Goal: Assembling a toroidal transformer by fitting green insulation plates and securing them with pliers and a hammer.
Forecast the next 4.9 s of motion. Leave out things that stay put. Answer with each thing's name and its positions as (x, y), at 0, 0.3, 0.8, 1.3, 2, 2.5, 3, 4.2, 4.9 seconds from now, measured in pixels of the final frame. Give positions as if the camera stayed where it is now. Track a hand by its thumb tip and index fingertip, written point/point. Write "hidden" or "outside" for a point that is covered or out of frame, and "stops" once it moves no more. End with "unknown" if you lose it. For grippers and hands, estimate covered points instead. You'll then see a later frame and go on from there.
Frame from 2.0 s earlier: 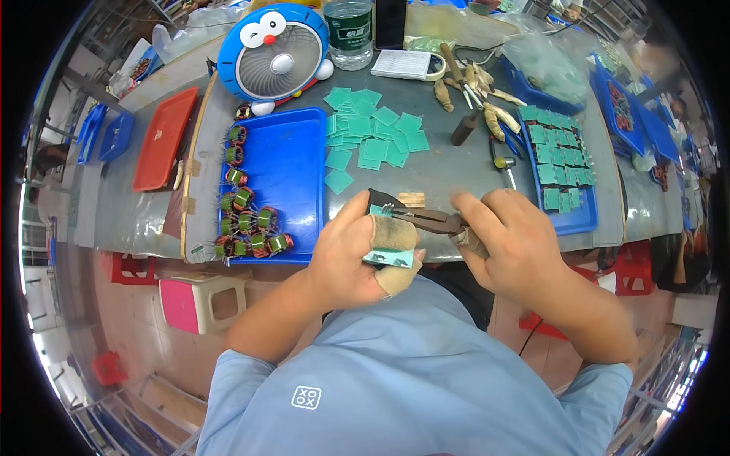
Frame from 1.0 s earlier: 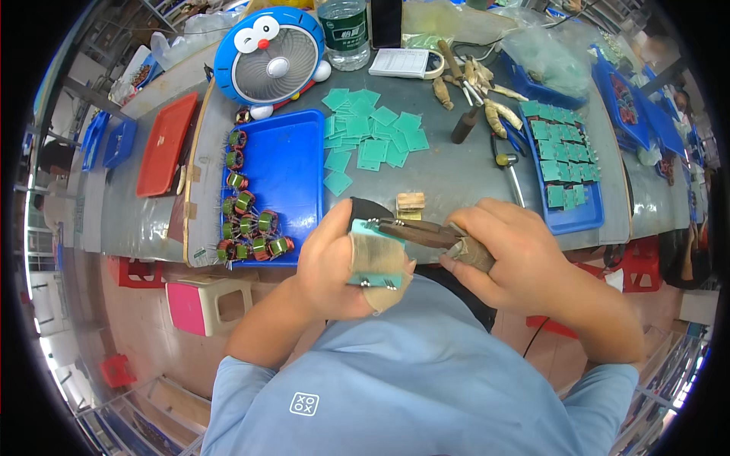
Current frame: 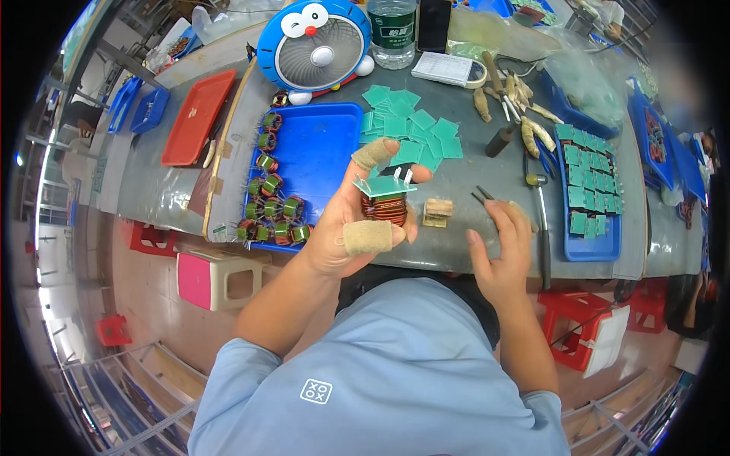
toroidal copper coil with green plate: (384, 205) (387, 200) (442, 217) (441, 223) (415, 227) (388, 198) (387, 218) (372, 199) (376, 187)
pliers with tape-wrapped handles: (494, 206) (494, 206) (494, 206) (494, 206) (494, 206) (501, 210) (464, 239) (492, 203) (507, 217)
left hand: (395, 240)/(393, 140) (401, 234)/(391, 138) (425, 242)/(423, 174) (431, 247)/(428, 190) (375, 181)/(438, 186) (405, 221)/(387, 164) (424, 258)/(391, 205) (405, 237)/(383, 167) (381, 209)/(387, 136)
right hand: (475, 233)/(492, 204) (456, 239)/(474, 204) (424, 252)/(451, 186) (424, 256)/(451, 183) (410, 255)/(430, 189) (496, 223)/(508, 205) (456, 264)/(453, 221) (485, 226)/(494, 194) (483, 239)/(501, 205)

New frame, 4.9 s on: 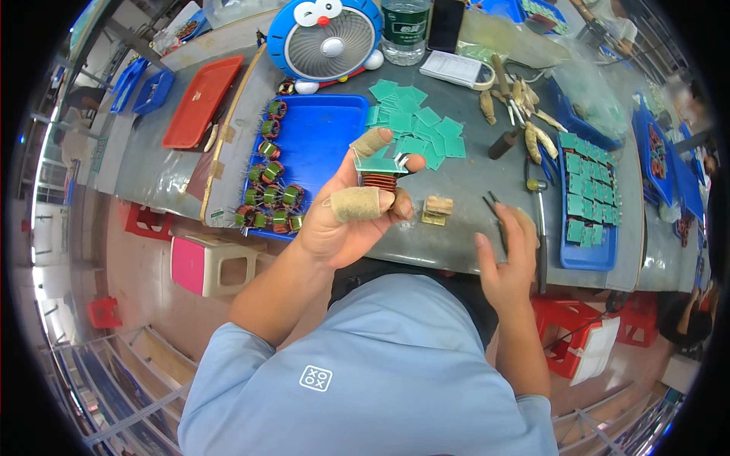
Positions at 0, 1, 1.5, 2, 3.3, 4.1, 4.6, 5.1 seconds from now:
toroidal copper coil with green plate: (379, 180) (438, 209) (437, 215) (439, 217) (438, 195) (443, 194) (441, 195) (436, 196)
small hammer with yellow tip: (541, 223) (541, 223) (541, 223) (541, 223) (496, 216) (471, 246) (515, 241) (474, 235)
left hand: (383, 202)/(392, 130) (436, 230)/(440, 195) (435, 240)/(434, 186) (439, 237)/(442, 199) (413, 165)/(421, 158) (441, 212)/(448, 177) (441, 219)/(448, 175) (448, 216)/(445, 191)
right hand: (480, 239)/(501, 207) (465, 250)/(473, 229) (467, 241)/(480, 215) (488, 237)/(502, 215) (492, 231)/(494, 210) (468, 263)/(481, 235) (501, 262)/(517, 232) (480, 267)/(481, 231)

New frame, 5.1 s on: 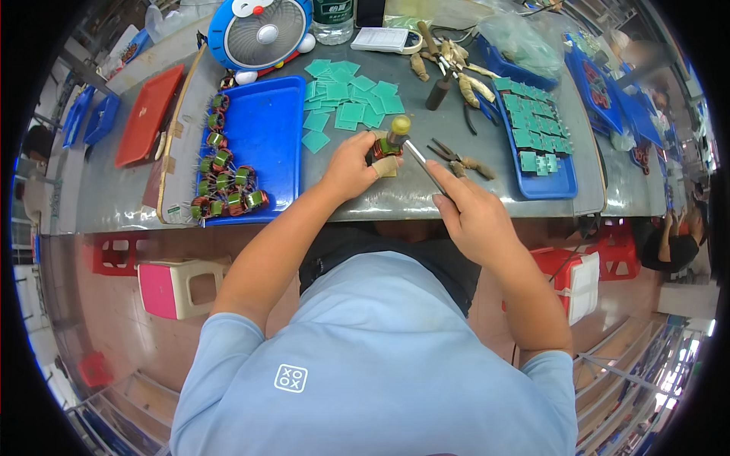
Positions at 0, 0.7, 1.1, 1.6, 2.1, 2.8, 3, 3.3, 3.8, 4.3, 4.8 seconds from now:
toroidal copper coil with green plate: (383, 149) (384, 151) (381, 112) (414, 116) (414, 116) (411, 113) (415, 114) (421, 112) (441, 116) (447, 120) (561, 173)
small hammer with yellow tip: (427, 169) (442, 160) (477, 156) (484, 169) stops
left hand: (399, 166)/(392, 144) (397, 166)/(387, 148) (386, 105)/(394, 110) (393, 106)/(386, 73) (416, 141)/(425, 83) (421, 140)/(422, 82) (420, 146)/(427, 74) (417, 145)/(421, 73) (417, 141)/(421, 83) (374, 158)/(376, 122) (368, 162)/(371, 132)
right hand: (441, 200)/(432, 163) (455, 194)/(446, 160) (460, 166)/(464, 144) (415, 138)/(409, 121) (417, 139)/(406, 123) (408, 140)/(405, 121) (414, 140)/(414, 120) (418, 139)/(419, 118) (437, 139)/(438, 116) (463, 139)/(438, 120) (557, 186)/(564, 176)

